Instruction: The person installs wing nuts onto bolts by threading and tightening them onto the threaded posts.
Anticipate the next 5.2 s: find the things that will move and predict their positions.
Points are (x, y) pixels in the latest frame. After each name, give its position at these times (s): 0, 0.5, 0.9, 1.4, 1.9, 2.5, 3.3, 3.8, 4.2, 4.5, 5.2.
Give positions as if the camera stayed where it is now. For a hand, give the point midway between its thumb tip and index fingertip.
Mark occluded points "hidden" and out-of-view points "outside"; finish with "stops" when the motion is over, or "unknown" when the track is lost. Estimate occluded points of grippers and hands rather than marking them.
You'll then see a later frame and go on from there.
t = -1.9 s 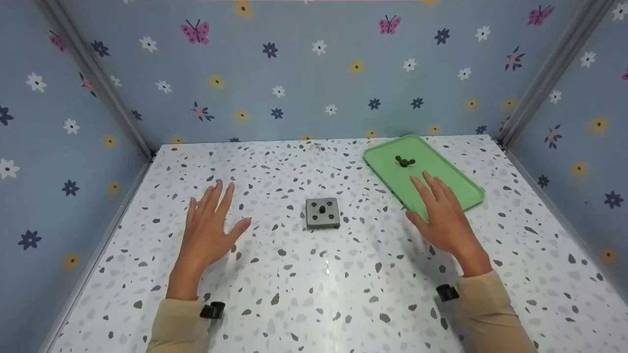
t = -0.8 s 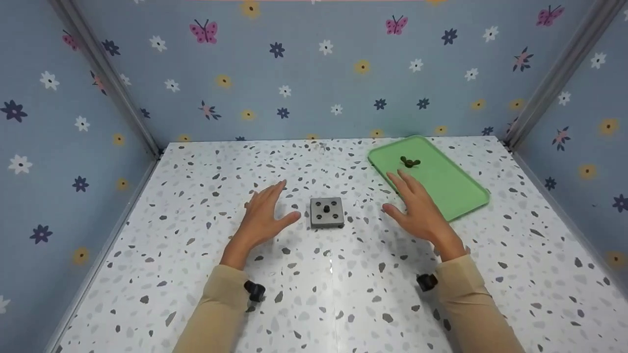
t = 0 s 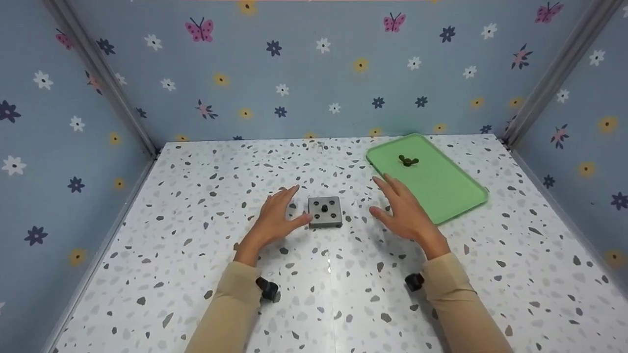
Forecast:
left hand: (298, 196) (303, 199) (305, 203) stops

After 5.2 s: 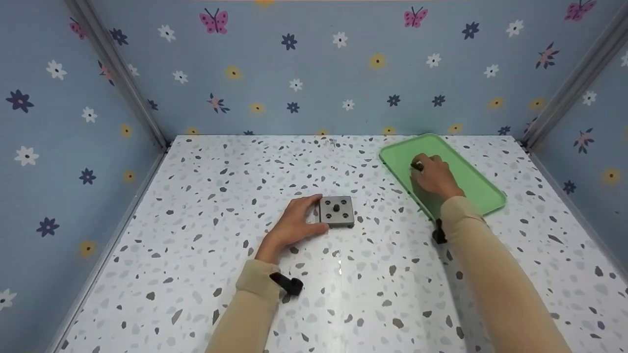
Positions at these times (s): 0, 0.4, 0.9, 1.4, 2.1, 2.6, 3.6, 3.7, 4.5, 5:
dark metal wing nut: (418, 166) (420, 169) (423, 168) (425, 168) (426, 168) (425, 167) (410, 174) (406, 175) (359, 187) (338, 200)
right hand: (406, 162) (406, 166) (411, 161) (414, 163) (414, 165) (416, 161) (400, 168) (397, 169) (351, 181) (330, 193)

